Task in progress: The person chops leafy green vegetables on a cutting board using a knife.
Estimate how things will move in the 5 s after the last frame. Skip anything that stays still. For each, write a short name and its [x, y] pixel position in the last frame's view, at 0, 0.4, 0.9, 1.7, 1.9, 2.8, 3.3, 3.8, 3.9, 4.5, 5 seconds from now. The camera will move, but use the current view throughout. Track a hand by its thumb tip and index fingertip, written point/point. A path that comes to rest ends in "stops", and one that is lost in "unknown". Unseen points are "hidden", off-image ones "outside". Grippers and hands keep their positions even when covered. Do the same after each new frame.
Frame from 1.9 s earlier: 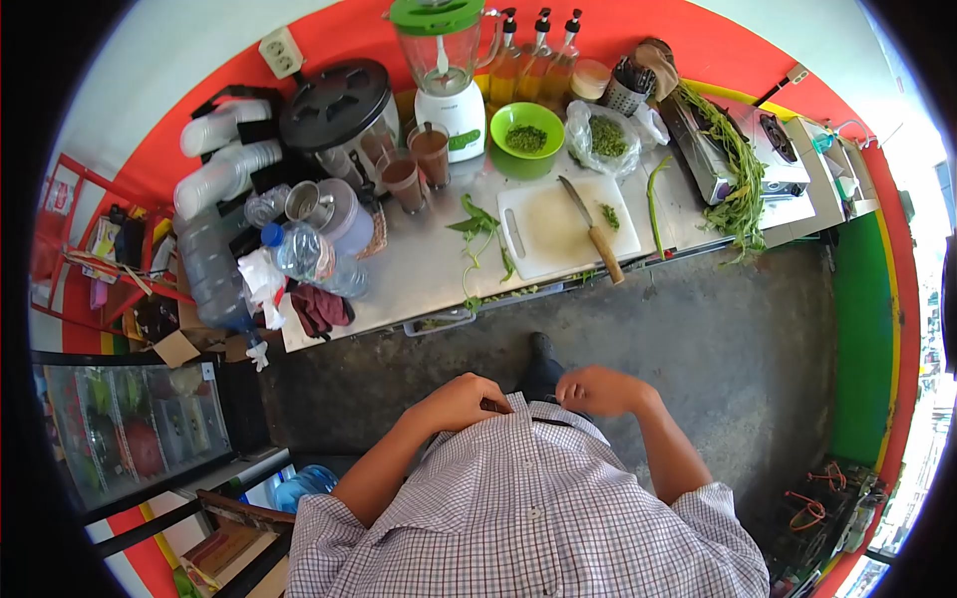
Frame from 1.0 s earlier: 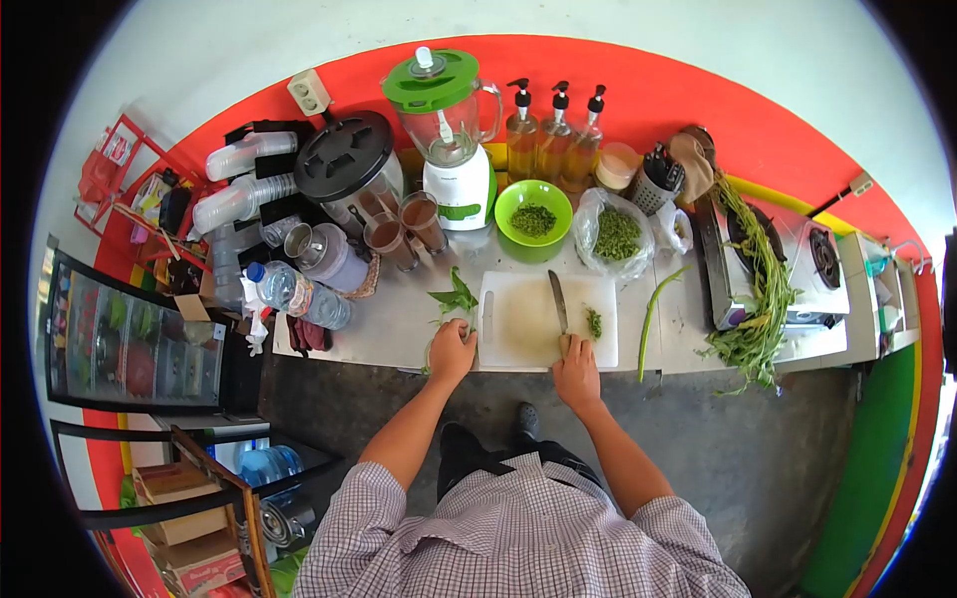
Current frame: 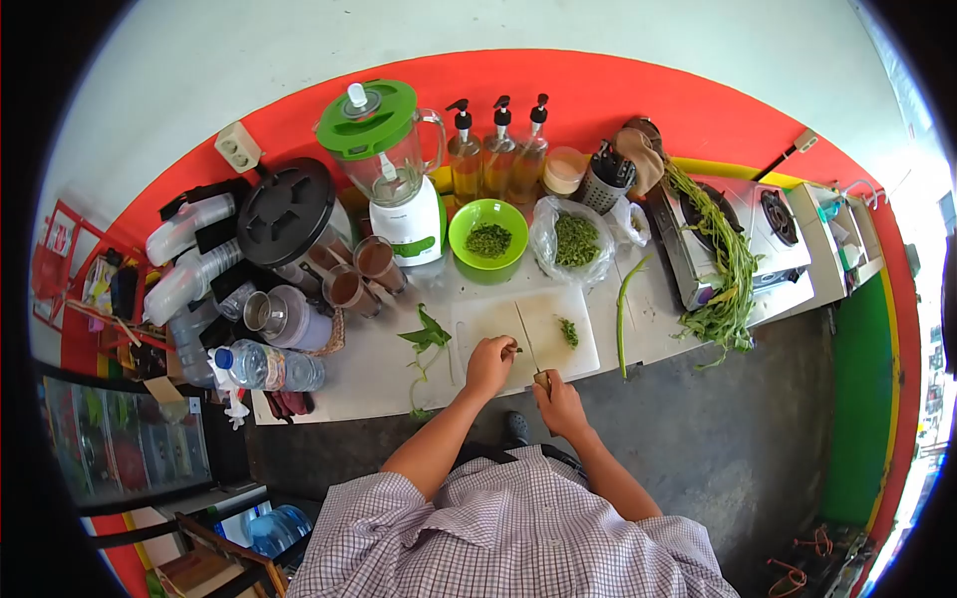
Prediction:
wooden-handled knife: [534, 359] [531, 364] [538, 379] [531, 374] [536, 378] [531, 373] [530, 377] [527, 370] [531, 378] [524, 370] [527, 379]
right hand: [536, 386]/[547, 377] [535, 393]/[546, 382] [535, 406]/[549, 396] [543, 406]/[552, 383] [545, 402]/[552, 380] [543, 402]/[549, 377] [538, 406]/[546, 386] [538, 402]/[545, 384] [538, 408]/[546, 388] [537, 404]/[545, 377] [537, 410]/[542, 386]

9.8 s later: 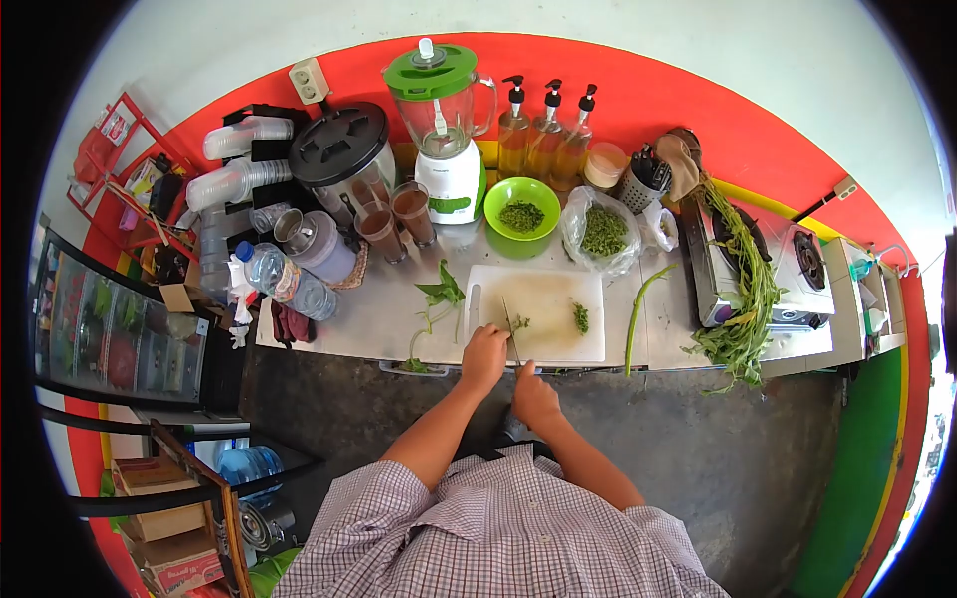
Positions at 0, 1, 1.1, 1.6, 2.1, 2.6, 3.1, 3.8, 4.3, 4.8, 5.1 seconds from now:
wooden-handled knife: [514, 350] [514, 351] [514, 345] [514, 350] [511, 347] [510, 341] [509, 351] [498, 340] [530, 353] [498, 340] [536, 341]
small green vegetable piece: [514, 324] [515, 324] [514, 324] [515, 325] [513, 324] [513, 324] [514, 323] [518, 322] [530, 321] [556, 313] [556, 313]
left hand: [504, 341]/[508, 339] [504, 338]/[506, 333] [504, 338]/[504, 332] [501, 336]/[503, 331] [500, 338]/[501, 332] [498, 336]/[500, 330] [499, 336]/[500, 332] [487, 349]/[480, 337] [483, 350]/[477, 341] [479, 355]/[471, 346] [482, 349]/[471, 347]
right hand: [519, 392]/[534, 369] [517, 392]/[531, 371] [519, 383]/[533, 361] [519, 389]/[532, 365] [515, 388]/[527, 369] [519, 379]/[529, 359] [513, 390]/[526, 372] [505, 382]/[518, 361] [535, 387]/[546, 374] [498, 378]/[513, 362] [537, 380]/[551, 362]

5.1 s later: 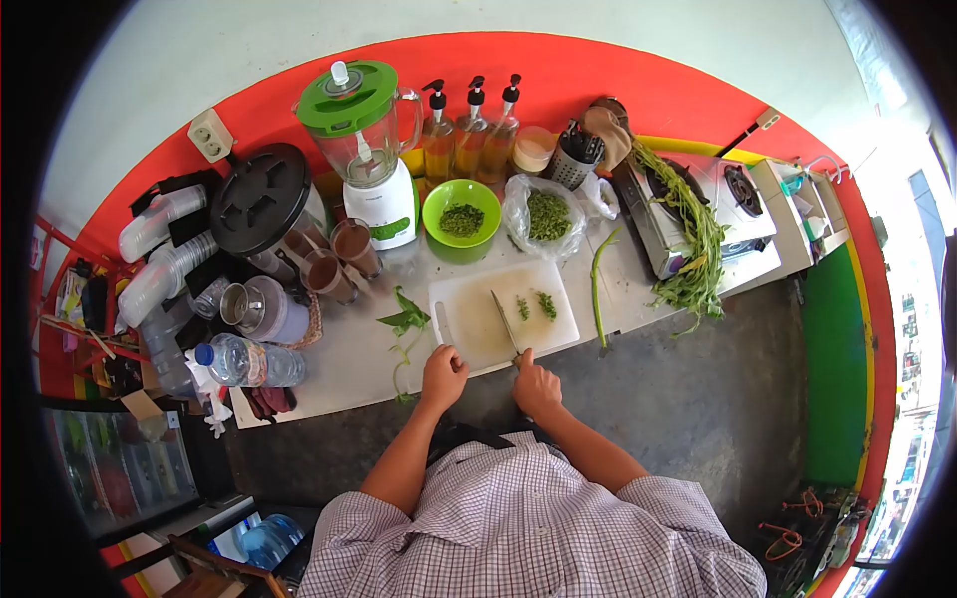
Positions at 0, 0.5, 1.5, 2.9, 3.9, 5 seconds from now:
wooden-handled knife: [511, 339] [547, 329] [487, 330] [517, 344] [506, 341] [503, 348]
green leaf with thin stem: [410, 308] [410, 308] [422, 314] [471, 297] [454, 313] [442, 317]
left hand: [464, 364]/[454, 366] [463, 358]/[456, 362] [469, 330]/[471, 325] [519, 350]/[525, 353] [513, 349]/[511, 345] [505, 351]/[500, 343]
right hand: [524, 376]/[532, 355] [553, 365]/[565, 346] [509, 357]/[517, 349] [535, 361]/[534, 382] [528, 361]/[526, 383] [527, 368]/[526, 385]

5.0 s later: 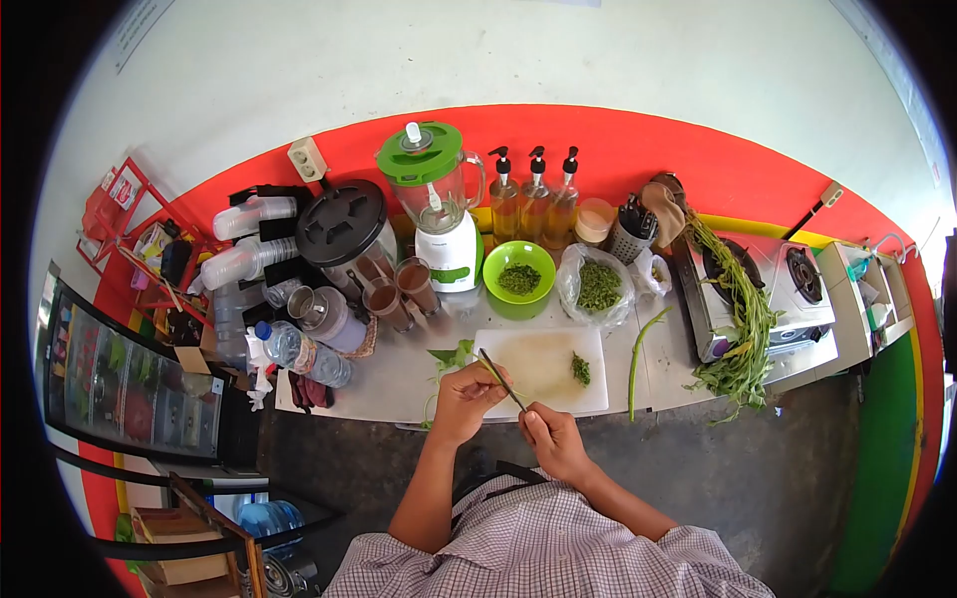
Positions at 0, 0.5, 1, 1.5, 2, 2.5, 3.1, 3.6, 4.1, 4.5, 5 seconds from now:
wooden-handled knife: [511, 392] [506, 389] [510, 398] [501, 391] [508, 395] [512, 391] [534, 395] [564, 389] [585, 386] [568, 405] [549, 409]
green leaf with thin stem: [465, 353] [457, 357] [459, 354] [457, 353] [465, 353] [466, 347] [498, 352] [532, 359] [549, 397] [528, 390] [531, 386]
left hand: [507, 391]/[504, 384] [493, 384]/[495, 381] [497, 395]/[495, 386] [482, 381]/[484, 373] [485, 384]/[489, 380] [485, 377]/[485, 371] [507, 367]/[510, 363] [524, 371]/[526, 369] [533, 381]/[538, 381] [514, 361]/[520, 363] [510, 364]/[509, 354]
right hand: [528, 414]/[525, 430] [524, 410]/[524, 432] [528, 418]/[530, 433] [519, 415]/[523, 434] [525, 416]/[529, 428] [527, 409]/[534, 424] [547, 410]/[551, 421] [562, 418]/[569, 408] [579, 416]/[585, 405] [569, 430]/[574, 422] [552, 435]/[566, 432]

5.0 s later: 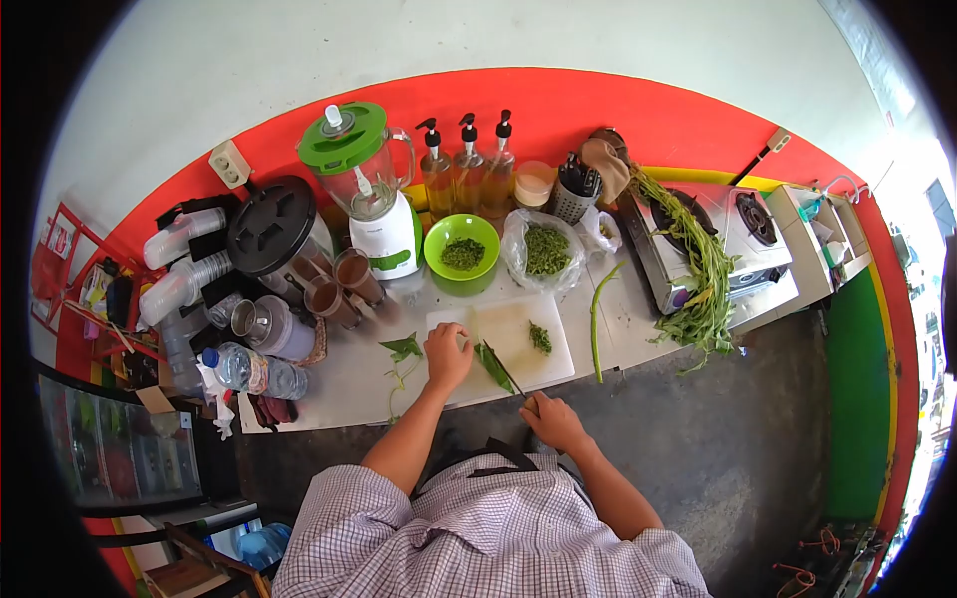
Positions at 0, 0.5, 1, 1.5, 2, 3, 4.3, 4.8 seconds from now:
wooden-handled knife: [514, 384] [509, 385] [509, 383] [515, 380] [517, 376] [532, 377] [549, 381] [551, 387]
green leaf with thin stem: [492, 363] [491, 361] [494, 356] [496, 357] [497, 353] [501, 355] [515, 360] [515, 360]
left hand: [467, 344]/[464, 334] [476, 356]/[474, 348] [481, 353]/[477, 342] [480, 353]/[477, 341] [480, 350]/[476, 342] [485, 352]/[479, 344] [501, 363]/[477, 346] [501, 363]/[479, 349]
right hand: [522, 411]/[537, 405] [515, 410]/[529, 399] [511, 405]/[526, 399] [518, 401]/[534, 395] [517, 396]/[535, 391] [566, 399]/[571, 391] [578, 413]/[586, 399] [578, 419]/[587, 407]

